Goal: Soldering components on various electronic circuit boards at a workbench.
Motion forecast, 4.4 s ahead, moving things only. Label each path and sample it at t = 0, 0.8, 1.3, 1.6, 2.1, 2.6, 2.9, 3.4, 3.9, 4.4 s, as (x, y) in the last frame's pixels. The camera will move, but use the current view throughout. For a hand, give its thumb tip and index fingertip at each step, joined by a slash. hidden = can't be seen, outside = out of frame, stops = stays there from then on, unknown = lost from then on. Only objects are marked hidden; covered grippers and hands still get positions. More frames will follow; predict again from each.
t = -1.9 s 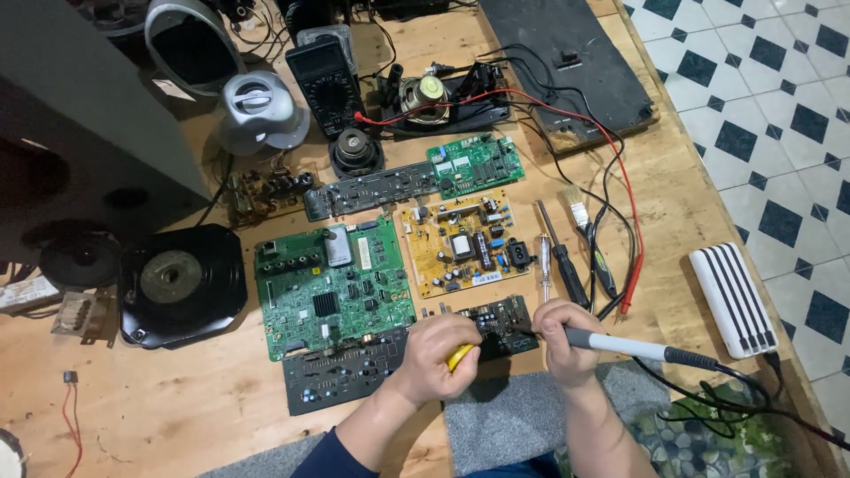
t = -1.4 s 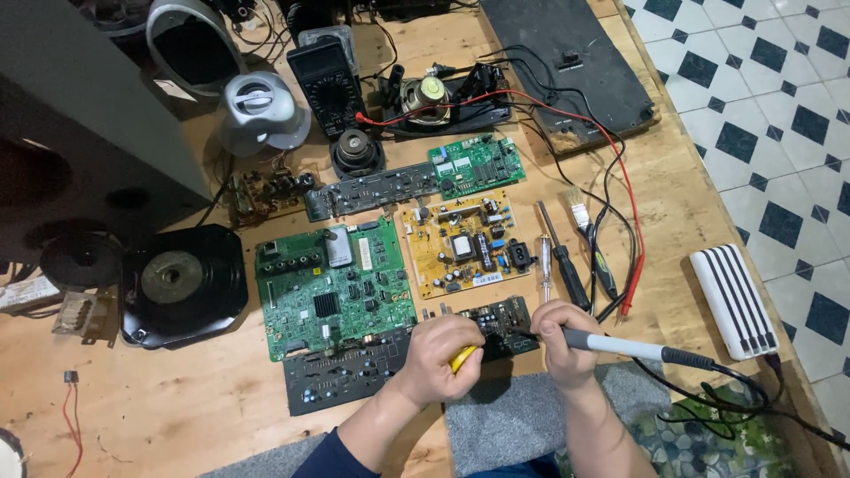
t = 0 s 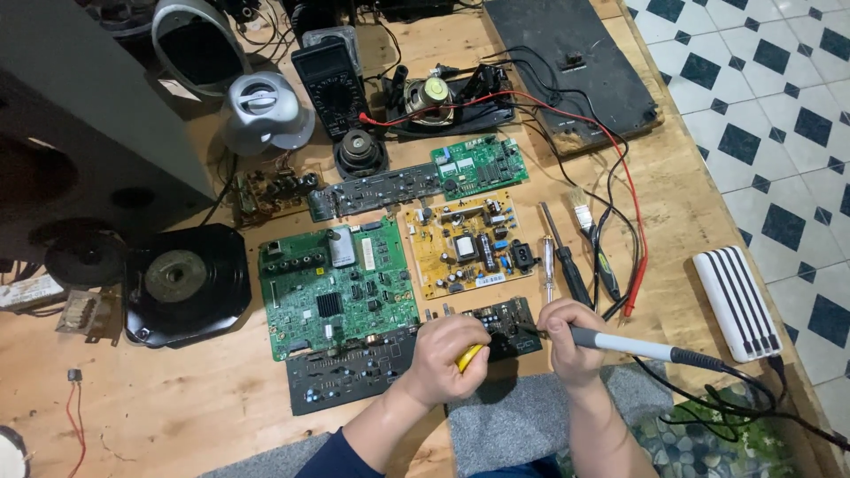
white and grey soldering iron: (620, 344) (630, 344) (623, 340) (604, 346) (603, 345) (599, 344) (600, 342) (625, 348) (614, 346) (601, 345)
yellow solder wire spool: (467, 357) (470, 358) (479, 328) (478, 327) (477, 327) (477, 328) (479, 329) (479, 341) (484, 353) (492, 362)
left hand: (484, 349)/(489, 344) (486, 347)/(491, 345) (501, 323)/(500, 321) (497, 322)/(497, 319) (496, 320)/(497, 320) (497, 320)/(497, 319) (499, 320)/(498, 320) (501, 336)/(500, 334) (498, 345)/(503, 347) (511, 353)/(513, 348)
right hand: (554, 316)/(546, 331) (565, 315)/(554, 329) (555, 302)/(547, 327) (537, 304)/(535, 329) (539, 301)/(536, 323) (534, 302)/(532, 324) (533, 300)/(532, 325) (556, 310)/(548, 334) (552, 318)/(545, 334) (538, 319)/(536, 334)

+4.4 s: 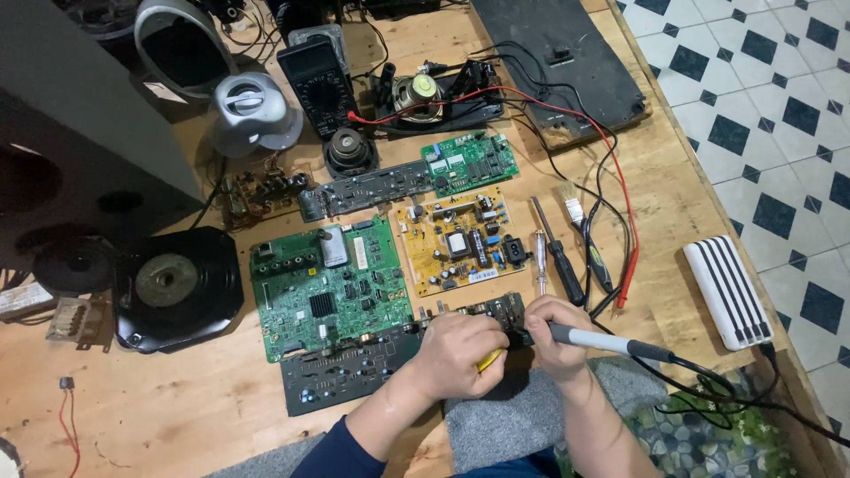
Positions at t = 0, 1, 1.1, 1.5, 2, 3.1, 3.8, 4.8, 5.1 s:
white and grey soldering iron: (594, 340) (619, 347) (621, 348) (615, 346) (618, 345) (587, 365) (618, 347) (638, 335) (640, 331)
left hand: (504, 350)/(506, 345) (503, 344)/(504, 341) (503, 345)/(505, 341) (503, 344)/(505, 341) (508, 346)/(509, 343) (503, 333)/(501, 322) (510, 344)/(511, 335) (505, 342)/(509, 329) (503, 340)/(507, 328)
right hand: (531, 315)/(530, 331) (550, 312)/(544, 328) (553, 311)/(548, 328) (548, 311)/(544, 326) (553, 309)/(549, 328) (525, 352)/(519, 329) (550, 328)/(544, 334) (570, 317)/(565, 325) (572, 313)/(567, 321)

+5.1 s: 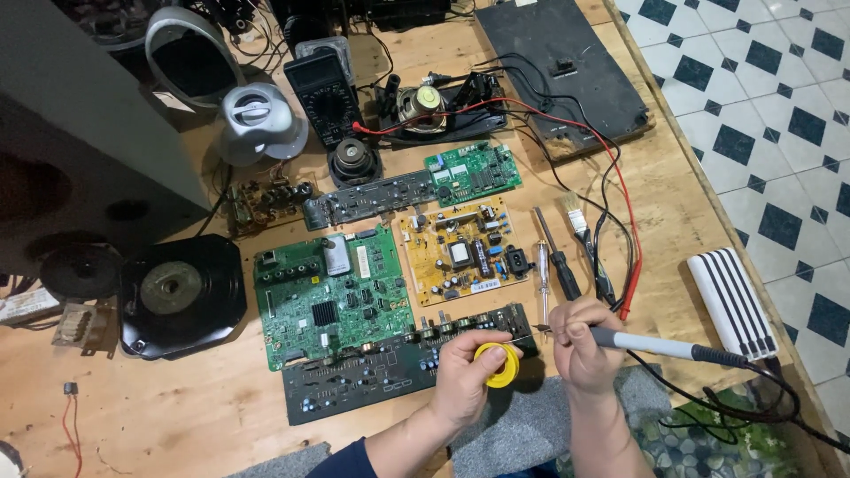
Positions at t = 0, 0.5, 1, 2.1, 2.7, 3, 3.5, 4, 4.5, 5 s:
white and grey soldering iron: (641, 343) (645, 341) (649, 340) (657, 334) (671, 330) (663, 320) (537, 255) (498, 249) (482, 252) (486, 253)
yellow solder wire spool: (497, 365) (496, 364) (498, 363) (497, 359) (487, 350) (370, 285) (363, 274) (361, 268) (370, 268) (369, 269)
left hand: (504, 350)/(509, 337) (503, 349)/(509, 337) (501, 346)/(510, 336) (500, 343)/(510, 334) (490, 333)/(499, 324) (376, 273)/(379, 259) (369, 262)/(370, 250) (373, 259)/(368, 245) (382, 259)/(380, 247) (381, 258)/(379, 246)
right hand: (573, 324)/(568, 332) (576, 321)/(572, 327) (580, 319)/(576, 327) (588, 313)/(588, 323) (607, 307)/(605, 322) (635, 298)/(601, 306) (457, 254)/(466, 243) (456, 237)/(464, 227) (447, 244)/(452, 233) (449, 244)/(452, 235)

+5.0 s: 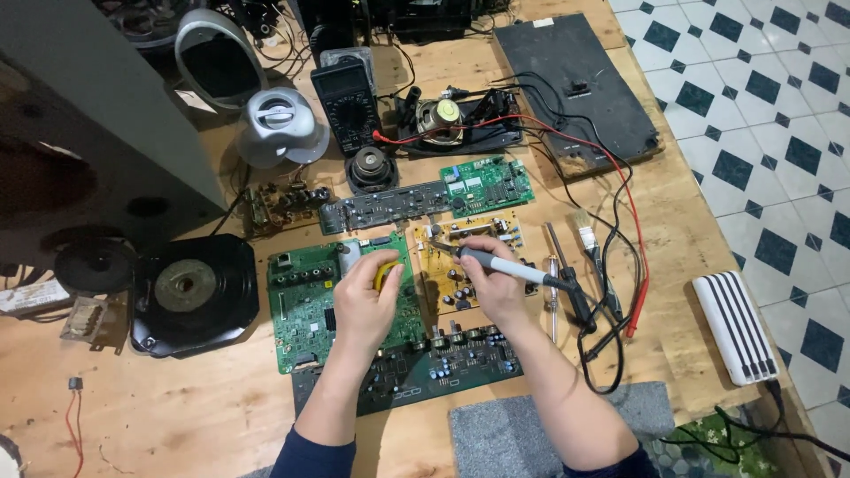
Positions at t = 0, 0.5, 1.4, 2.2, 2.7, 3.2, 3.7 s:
white and grey soldering iron: (501, 266) (505, 265) (514, 264) (518, 265) (515, 264) (537, 266) (565, 306)
yellow solder wire spool: (386, 276) (389, 277) (401, 279) (391, 281) (390, 281) (375, 282) (248, 403)
left hand: (398, 266)/(397, 254) (401, 266)/(401, 255) (413, 268)/(412, 258) (405, 271)/(407, 262) (403, 271)/(406, 263) (389, 271)/(390, 259) (257, 388)/(249, 378)
right hand: (464, 255)/(468, 247) (468, 253)/(471, 246) (477, 249)/(480, 245) (479, 251)/(480, 251) (476, 252)/(478, 251) (493, 245)/(497, 244) (528, 281)/(526, 267)

